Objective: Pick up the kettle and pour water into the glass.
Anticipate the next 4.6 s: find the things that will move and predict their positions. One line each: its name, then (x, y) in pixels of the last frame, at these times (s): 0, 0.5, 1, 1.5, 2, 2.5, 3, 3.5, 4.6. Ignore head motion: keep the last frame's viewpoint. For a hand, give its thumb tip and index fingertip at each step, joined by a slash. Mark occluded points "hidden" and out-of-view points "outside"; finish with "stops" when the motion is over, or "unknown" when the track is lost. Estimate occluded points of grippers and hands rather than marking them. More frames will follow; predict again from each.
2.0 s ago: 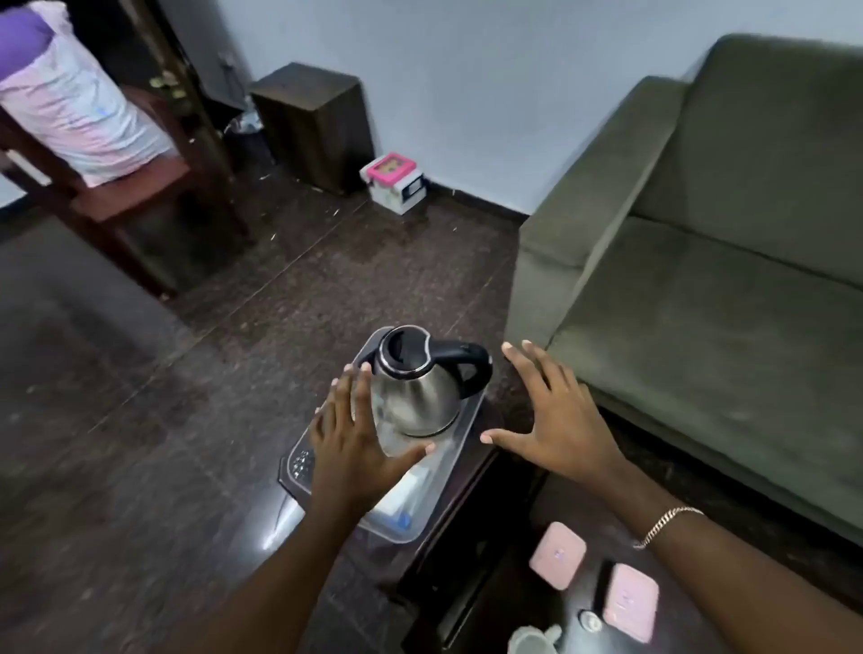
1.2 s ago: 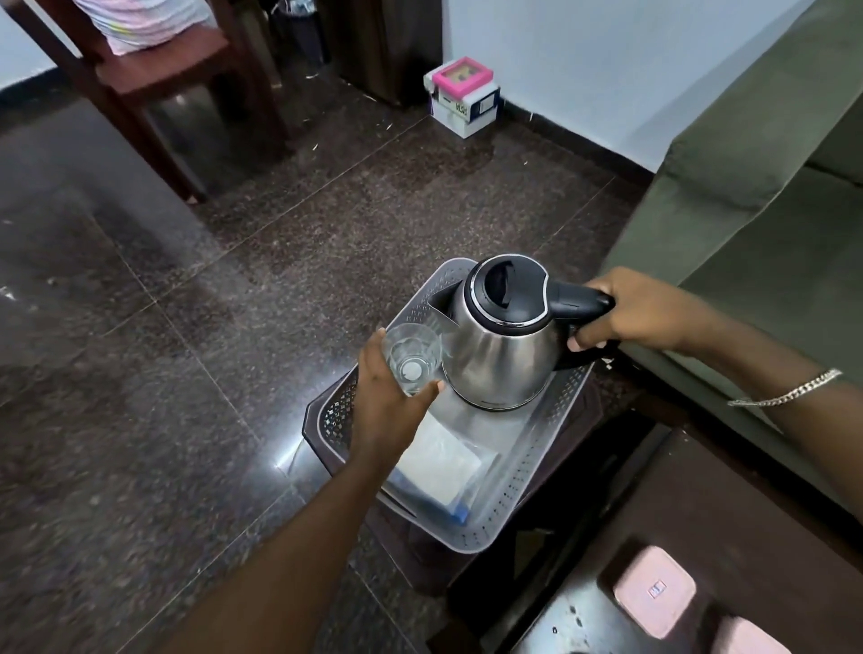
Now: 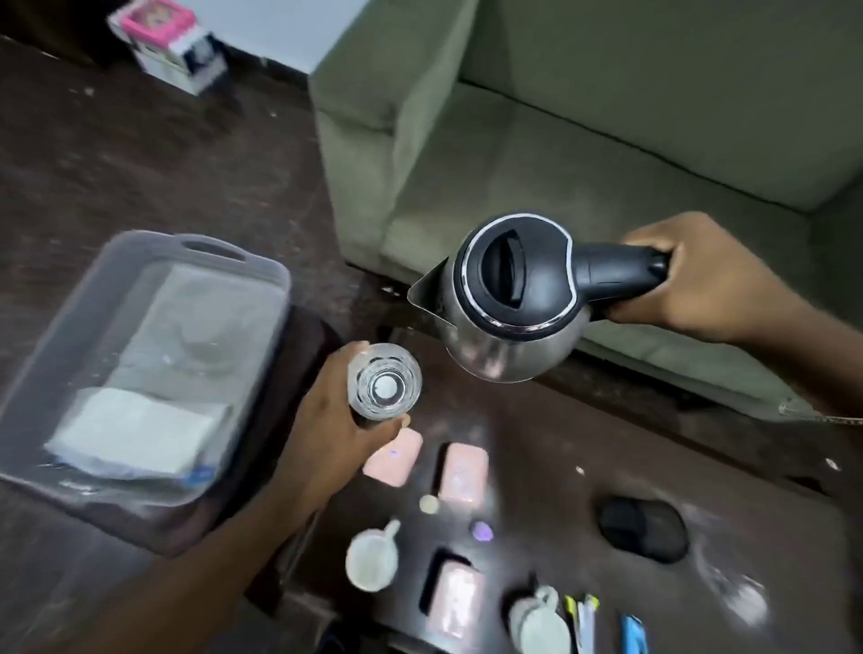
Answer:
steel electric kettle: (515, 297) (783, 454) (762, 482) (798, 477) outside outside outside outside outside
clear drinking glass: (384, 382) (597, 503) (598, 507) (595, 505) stops
left hand: (408, 425)/(372, 351) (602, 546)/(589, 471) (601, 545)/(596, 477) (598, 545)/(592, 476) (604, 547)/(596, 480) stops
right hand: (599, 322)/(637, 305) outside outside outside outside outside outside outside outside

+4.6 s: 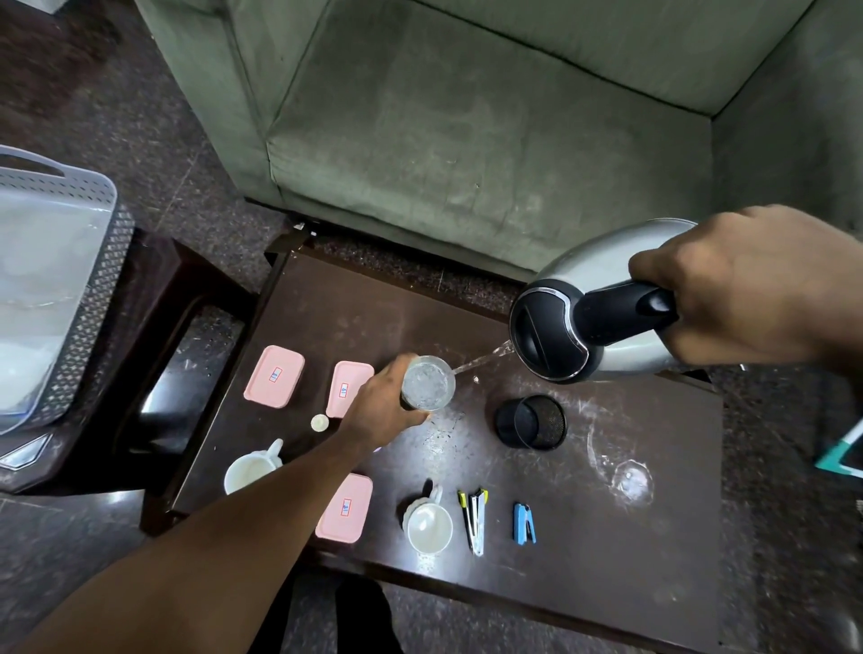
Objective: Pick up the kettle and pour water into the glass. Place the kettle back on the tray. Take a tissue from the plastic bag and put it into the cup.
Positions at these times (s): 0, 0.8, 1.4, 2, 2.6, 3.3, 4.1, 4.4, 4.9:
steel electric kettle: (600, 305) (542, 328) (502, 311) (242, 192) outside (25, 202) (11, 219) stops
clear zip bag with blue seal: (22, 378) (22, 378) (22, 378) (22, 378) (22, 378) (22, 378) outside outside outside
left hand: (430, 415)/(418, 360) (458, 422)/(419, 336) (478, 366)/(442, 275) (155, 241)/(99, 126) outside outside outside outside outside
right hand: (691, 315)/(698, 296) (626, 324)/(634, 315) (579, 334)/(603, 322) (274, 204)/(307, 188) (0, 159)/(3, 135) (47, 190)/(40, 166) outside outside outside

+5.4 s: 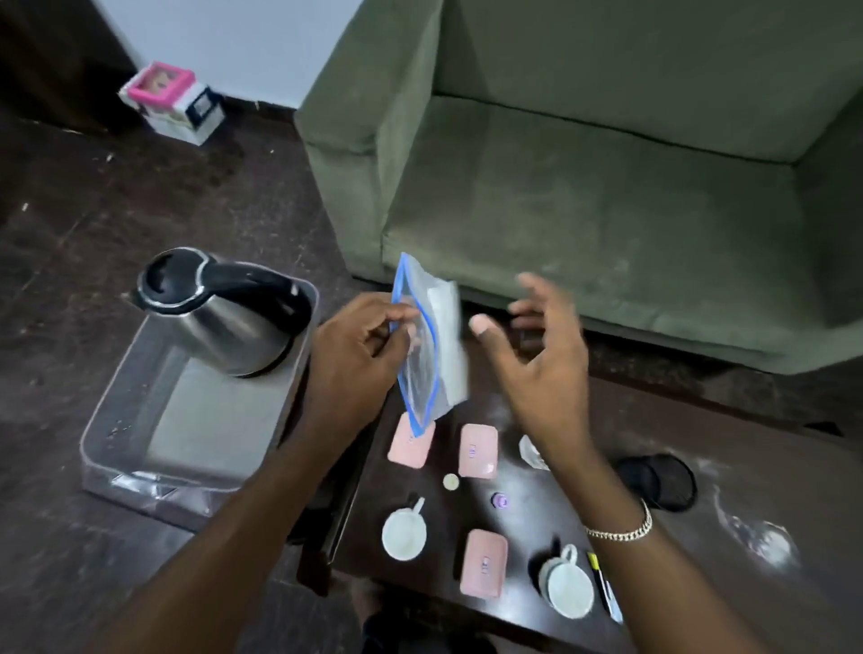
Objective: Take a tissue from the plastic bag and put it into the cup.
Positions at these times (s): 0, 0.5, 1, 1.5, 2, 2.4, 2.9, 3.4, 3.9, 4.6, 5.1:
clear zip bag with blue seal: (429, 344) (588, 370) (653, 399) (634, 410) (605, 424) (596, 415) (611, 426) (607, 444) (640, 384) (620, 341) (610, 358)
white tissue: hidden hidden hidden hidden (640, 396) (714, 434) (772, 507) (703, 494) (708, 498) (715, 505) (715, 505)
left hand: (405, 330)/(412, 316) (549, 367)/(594, 327) (640, 424)/(695, 375) (596, 408)/(648, 358) (607, 400)/(649, 351) (606, 398)/(641, 350) (637, 407)/(670, 362) (656, 420)/(670, 380) (707, 357)/(692, 330) (646, 364)/(624, 297) (608, 363)/(619, 311)
right hand: (479, 323)/(518, 279) (661, 388)/(642, 364) (638, 407)/(626, 397) (616, 394)/(605, 387) (672, 405)/(684, 372) (797, 441)/(830, 465) (832, 523)/(845, 537) (759, 495)/(779, 488) (704, 448)/(718, 429) (779, 365)/outside (728, 396)/(749, 358)

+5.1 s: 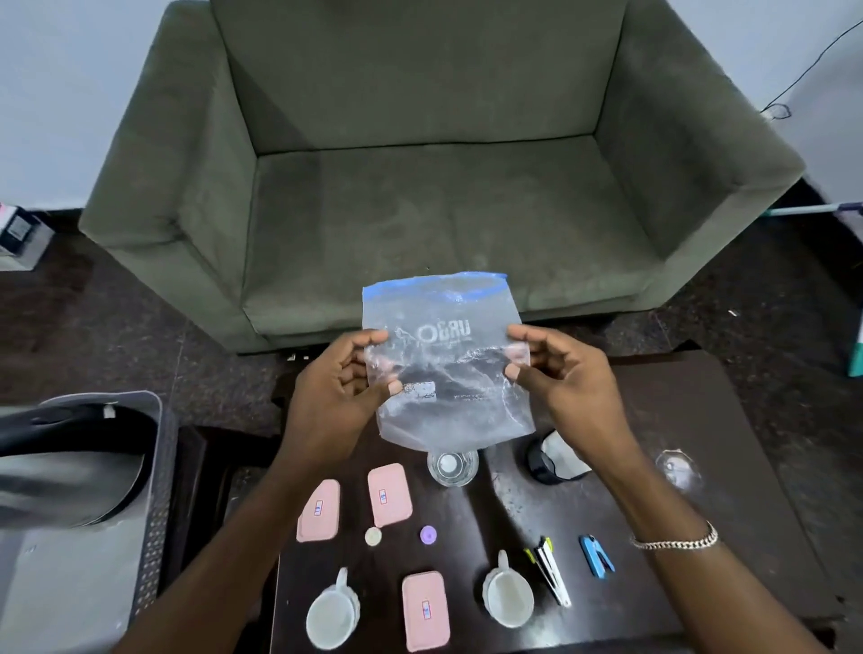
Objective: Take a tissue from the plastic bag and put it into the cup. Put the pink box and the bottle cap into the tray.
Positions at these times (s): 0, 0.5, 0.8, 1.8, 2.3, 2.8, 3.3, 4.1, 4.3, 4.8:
clear zip bag with blue seal: (445, 361) (409, 412) (319, 450) (108, 604) (58, 607) stops
small pink box: (318, 511) (318, 511) (318, 511) (318, 511) (318, 511) (327, 513) (306, 511) (38, 617) (55, 620) (48, 621)
small pink box: (390, 494) (390, 494) (390, 494) (390, 494) (383, 495) (376, 496) (376, 492) (91, 601) (108, 601) (110, 599)
left hand: (400, 384)/(385, 335) (331, 391)/(307, 380) (223, 447)/(216, 431) (12, 648)/(33, 593) (131, 548)/(134, 508) (317, 546)/(318, 466) (299, 538)/(298, 464) outside/(51, 561) outside/(67, 567) outside/(27, 558)
right hand: (507, 370)/(507, 331) (462, 374)/(471, 366) (356, 414)/(358, 402) (94, 627)/(94, 631) (239, 515)/(247, 495) (384, 528)/(371, 459) (382, 523)/(377, 451) (97, 642)/(96, 542) (107, 646)/(113, 546) (83, 647)/(85, 539)

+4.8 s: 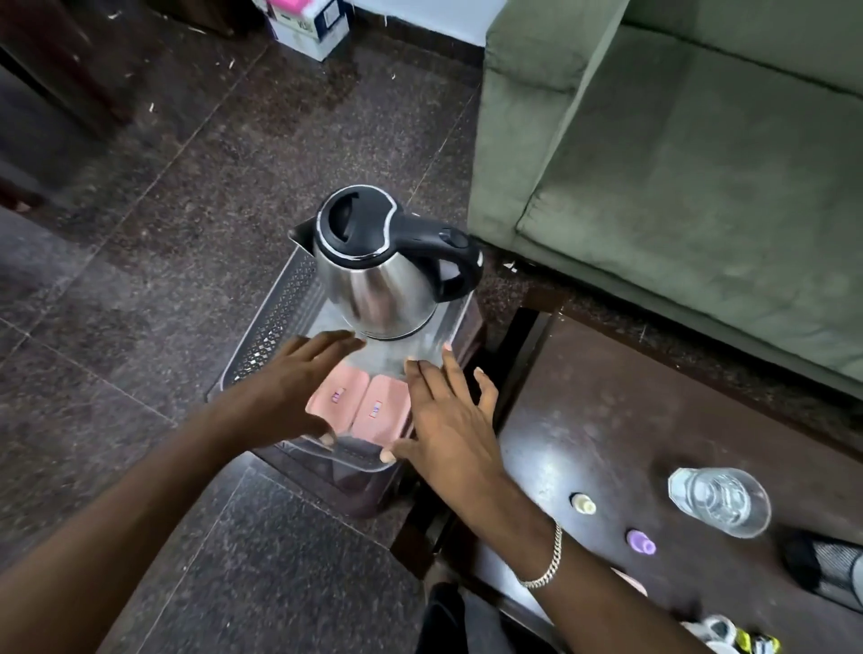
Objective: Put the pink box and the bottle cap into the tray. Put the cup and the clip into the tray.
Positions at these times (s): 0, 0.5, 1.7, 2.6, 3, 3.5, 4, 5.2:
small pink box: (631, 583) (631, 583) (631, 583) (631, 583) (631, 583) (633, 615) (646, 605) (292, 374)
cream bottle cap: (583, 503) hidden (539, 445) (370, 419) stops
purple bottle cap: (641, 542) hidden (607, 481) (404, 404) stops
white cup: (537, 553) (537, 553) (537, 553) (537, 553) (537, 553) (539, 548) (559, 560) (318, 310)
left hand: (326, 443)/(361, 340) (559, 512)/(577, 440) (548, 464)/(547, 453) (375, 433)/(361, 406) (517, 548)/(509, 482) (531, 586)/(538, 517) (551, 597)/(561, 542) (327, 340)/(311, 291)
right hand: (382, 448)/(410, 356) (626, 520)/(642, 471) (618, 501)/(619, 486) (422, 416)/(423, 392) (623, 525)/(616, 496) outside/(644, 562) outside/(649, 560) (288, 417)/(325, 361)

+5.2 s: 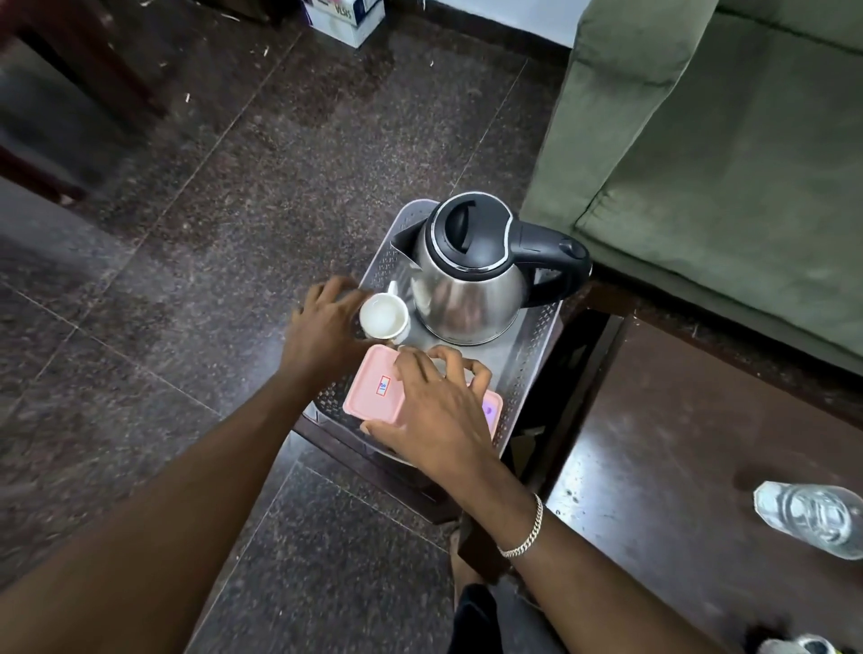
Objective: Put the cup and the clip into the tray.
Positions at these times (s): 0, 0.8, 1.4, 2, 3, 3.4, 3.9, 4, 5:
small pink box: (378, 384) (351, 380) (436, 405) stops
white cup: (798, 647) (798, 647) (798, 647) outside (583, 479) (457, 353) (497, 349) (504, 352) (494, 360)
bunch of yellow-tipped pen-like clips: outside outside outside outside (665, 501) (466, 424) hidden hidden (423, 409)
left hand: (390, 346)/(372, 296) (337, 331)/(330, 283) (677, 549)/(673, 486) outside/(795, 648) (599, 526)/(594, 446) (464, 403)/(471, 317) (486, 380)/(506, 314) (489, 378)/(510, 314) (474, 359)/(505, 316)
right hand: (366, 425)/(398, 369) (351, 420)/(382, 362) (697, 557)/(750, 528) outside (660, 526)/(665, 526) (459, 441)/(479, 449) (416, 406)/(408, 389) (414, 408)/(407, 390) (419, 440)/(426, 436)

